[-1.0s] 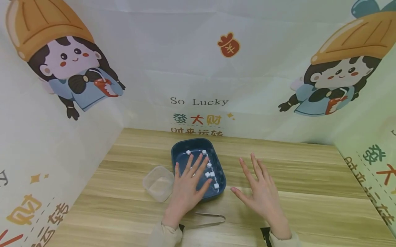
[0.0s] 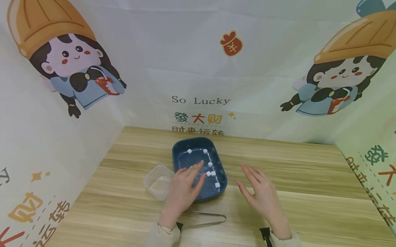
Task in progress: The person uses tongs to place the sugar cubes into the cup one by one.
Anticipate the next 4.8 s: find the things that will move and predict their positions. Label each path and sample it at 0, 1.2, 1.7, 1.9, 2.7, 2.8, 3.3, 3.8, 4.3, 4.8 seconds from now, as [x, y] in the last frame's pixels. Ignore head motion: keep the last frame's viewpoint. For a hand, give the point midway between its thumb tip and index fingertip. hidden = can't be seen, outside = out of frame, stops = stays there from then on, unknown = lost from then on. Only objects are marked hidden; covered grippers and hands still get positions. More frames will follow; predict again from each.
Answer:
left hand: [200, 165] [153, 159] [142, 159] [141, 161] [147, 161] [148, 161] [155, 161] [161, 165] [159, 173] [158, 177]
right hand: [231, 168] [228, 175] [229, 175] [229, 175] [227, 176] [227, 176] [222, 182] [217, 189] [209, 199] [199, 207]

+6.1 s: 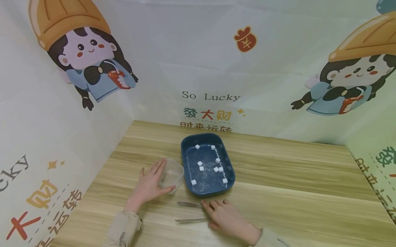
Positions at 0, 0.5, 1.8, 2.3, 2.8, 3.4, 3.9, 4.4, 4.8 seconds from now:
metal tongs: [203, 213] [203, 213] [203, 213] [205, 213] [206, 214] [209, 214] [213, 214] [223, 209] [230, 200]
right hand: [200, 206] [200, 204] [201, 204] [204, 205] [204, 207] [206, 208] [210, 207] [219, 204] [227, 197]

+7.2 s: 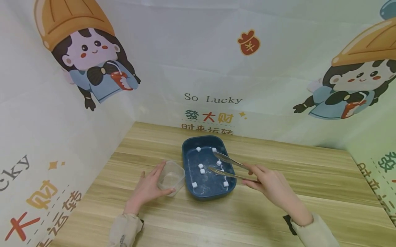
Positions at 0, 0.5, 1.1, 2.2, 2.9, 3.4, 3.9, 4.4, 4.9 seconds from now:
metal tongs: [238, 171] [232, 169] [225, 171] [217, 184] [213, 179] stops
right hand: [234, 170] [227, 168] [219, 168] [213, 180] stops

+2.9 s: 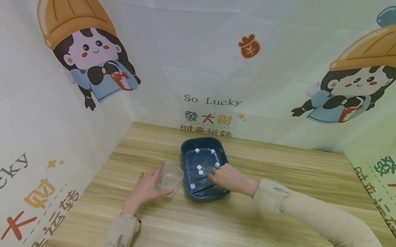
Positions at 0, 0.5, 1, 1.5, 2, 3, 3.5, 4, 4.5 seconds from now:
metal tongs: [211, 180] [211, 180] [211, 181] [211, 181] [212, 181] [217, 180] [227, 178] [238, 172] [243, 165]
white sugar cube: [192, 186] [192, 186] [192, 186] [192, 186] [193, 185] [197, 183] [204, 178] [214, 167] [220, 156]
right hand: [207, 178] [208, 177] [209, 179] [210, 180] [209, 180] [214, 179] [220, 175] [232, 171] [240, 164]

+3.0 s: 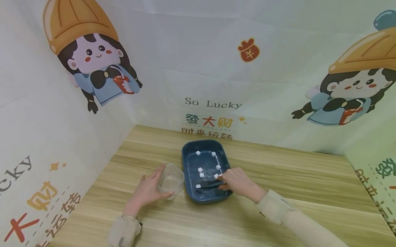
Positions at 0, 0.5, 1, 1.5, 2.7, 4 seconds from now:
metal tongs: [218, 183] [228, 180] [238, 175] [244, 167] [233, 152] [202, 156]
white sugar cube: [198, 186] [205, 180] [215, 169] [221, 158] [208, 143] [177, 157]
right hand: [215, 182] [221, 177] [233, 173] [241, 167] [232, 153] [202, 155]

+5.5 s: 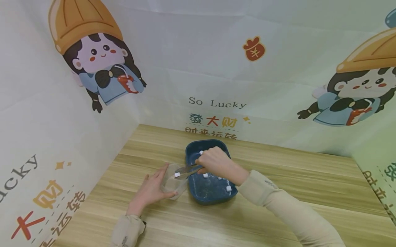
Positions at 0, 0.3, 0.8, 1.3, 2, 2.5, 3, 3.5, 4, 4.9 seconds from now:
metal tongs: [195, 169] [195, 170] [196, 168] [198, 167] [199, 163] [203, 156] [210, 154] [221, 149] [233, 151] [244, 164]
white sugar cube: [177, 175] [171, 189] stops
right hand: [194, 167] [195, 167] [196, 167] [199, 167] [197, 162] [201, 156] [207, 155] [219, 149] [231, 150] [238, 163]

